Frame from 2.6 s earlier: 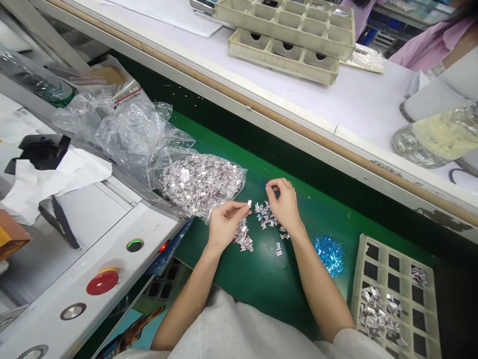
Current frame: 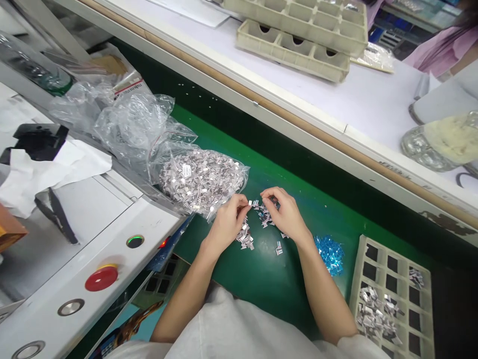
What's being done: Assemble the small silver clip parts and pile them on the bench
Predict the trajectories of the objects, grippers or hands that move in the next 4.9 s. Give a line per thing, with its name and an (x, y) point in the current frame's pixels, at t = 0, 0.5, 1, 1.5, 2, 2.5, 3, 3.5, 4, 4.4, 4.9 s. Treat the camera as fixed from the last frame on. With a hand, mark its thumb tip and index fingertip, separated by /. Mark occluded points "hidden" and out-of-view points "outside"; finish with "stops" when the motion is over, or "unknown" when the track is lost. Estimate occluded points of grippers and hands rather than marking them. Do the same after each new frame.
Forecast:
left hand: (247, 207)/(247, 205) (250, 210)/(251, 208) (250, 215)/(250, 211) (241, 211)/(245, 212) (248, 213)/(250, 211) (255, 214)/(256, 213) (251, 209)/(250, 207) (250, 209)/(249, 208) (252, 210)/(251, 210) (245, 215)/(247, 211) (247, 216)/(250, 218)
right hand: (266, 198)/(263, 200) (259, 204)/(255, 207) (260, 206)/(255, 204) (268, 191)/(264, 188) (266, 183)/(264, 174) (267, 181)/(264, 181) (258, 204)/(254, 205) (255, 203)/(253, 205) (255, 204)/(250, 198) (259, 207)/(256, 204) (266, 184)/(262, 177)

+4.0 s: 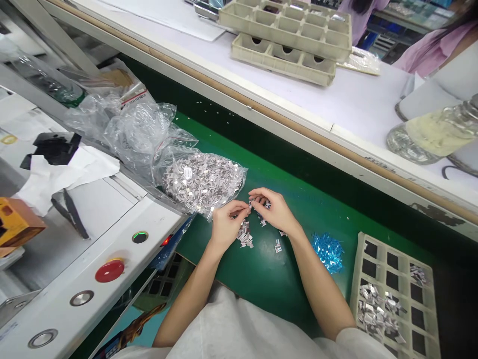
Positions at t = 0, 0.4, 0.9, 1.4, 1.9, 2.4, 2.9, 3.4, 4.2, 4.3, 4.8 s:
left hand: (250, 209)/(249, 209) (244, 214)/(246, 210) (246, 215)/(249, 216) (248, 211)/(250, 211) (248, 210)/(243, 206) (248, 210)/(244, 206) (246, 207)/(239, 202) (246, 207)/(239, 202) (247, 208)/(239, 203) (247, 209)/(239, 203) (252, 214)/(255, 214)
right hand: (253, 203)/(248, 197) (257, 206)/(254, 203) (263, 184)/(260, 177) (262, 182)/(259, 175) (263, 180)/(260, 174) (266, 177)/(262, 176) (248, 200)/(244, 203) (248, 201)/(244, 204) (248, 201)/(242, 201) (249, 197)/(243, 197) (290, 195)/(285, 190)

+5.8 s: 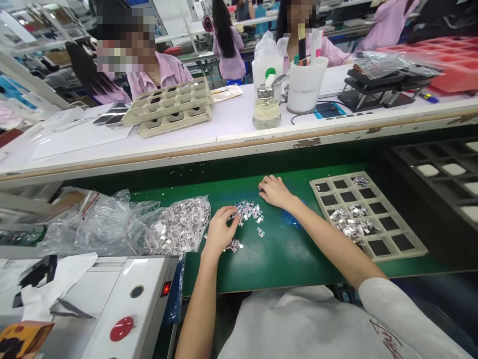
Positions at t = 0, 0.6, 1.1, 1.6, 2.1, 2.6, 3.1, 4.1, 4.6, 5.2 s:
clear blue plastic strip: (238, 187) (240, 187) (273, 176) (264, 191) (259, 187) (248, 193) stops
left hand: (238, 216)/(241, 213) (249, 219)/(248, 212) (254, 204)/(252, 192) (236, 191)/(241, 186) (236, 191)/(240, 185) (261, 233)/(268, 225) (257, 220)/(259, 217) (271, 227)/(277, 221) (269, 227)/(275, 220) (237, 233)/(240, 225)
right hand: (262, 193)/(260, 191) (261, 183)/(259, 184) (263, 192)/(268, 187) (284, 188)/(281, 184) (281, 185)/(275, 181) (281, 188)/(277, 183) (280, 188)/(278, 184) (314, 183)/(306, 179) (333, 208)/(323, 198) (281, 184)/(277, 182)

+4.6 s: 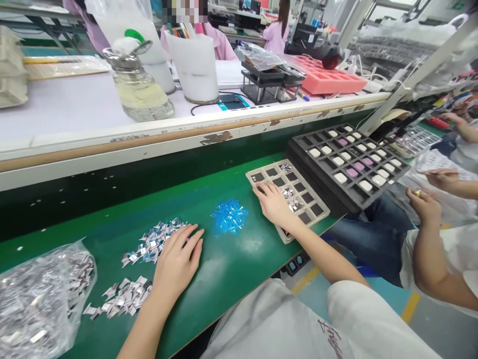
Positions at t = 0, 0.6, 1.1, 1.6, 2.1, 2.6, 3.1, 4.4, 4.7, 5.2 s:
left hand: (200, 243)/(206, 232) (148, 274)/(151, 261) (160, 299)/(163, 284) (153, 298)/(137, 280) (160, 270)/(133, 255) (169, 224)/(138, 223) (188, 223)/(174, 212) (196, 233)/(195, 223) stops
right hand: (263, 198)/(253, 190) (209, 187)/(203, 185) (210, 187)/(208, 185) (211, 186)/(208, 185) (211, 187)/(207, 186) (211, 187)/(208, 187) (211, 187)/(207, 187) (212, 222)/(206, 210) (220, 209)/(217, 202) (224, 218)/(221, 207)

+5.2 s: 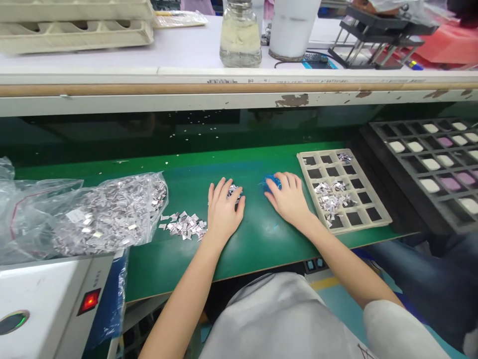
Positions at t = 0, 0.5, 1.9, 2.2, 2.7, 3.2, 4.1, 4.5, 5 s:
left hand: (242, 198)/(244, 191) (241, 199)/(244, 192) (275, 222)/(274, 205) (275, 202)/(269, 201) (269, 201)/(270, 201) (286, 225)/(286, 220) (260, 194)/(258, 198) (209, 241)/(212, 231) (204, 236)/(209, 228)
right hand: (269, 193)/(268, 183) (262, 220)/(258, 196) (306, 223)/(292, 206) (285, 203)/(289, 196) (287, 209)/(286, 212) (303, 249)/(302, 230) (282, 184)/(283, 188) (265, 164)/(261, 160) (261, 159)/(258, 158)

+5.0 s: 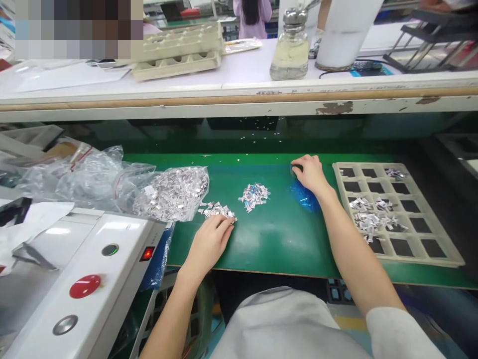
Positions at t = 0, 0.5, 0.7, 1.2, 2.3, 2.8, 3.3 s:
left hand: (231, 227)/(236, 221) (234, 221)/(238, 222) (236, 217)/(239, 219) (240, 210)/(242, 212) (222, 207)/(231, 204) (256, 184)/(253, 185) (264, 186)/(256, 189)
right hand: (293, 165)/(290, 164) (295, 167)/(291, 165) (294, 165)/(291, 163) (293, 164)/(291, 163) (295, 167)/(293, 170) (294, 169)/(289, 173) (265, 181)/(263, 184)

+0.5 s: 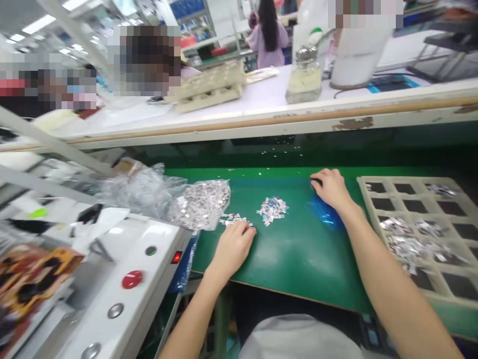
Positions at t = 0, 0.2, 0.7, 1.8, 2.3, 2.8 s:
left hand: (251, 233)/(254, 235) (253, 230)/(255, 232) (256, 223)/(258, 225) (240, 219)/(248, 217) (271, 198)/(269, 199) (280, 201)/(272, 203)
right hand: (312, 180)/(308, 178) (312, 179)/(309, 176) (311, 178)/(308, 176) (313, 180)/(311, 183) (311, 183)/(306, 186) (280, 196)/(279, 198)

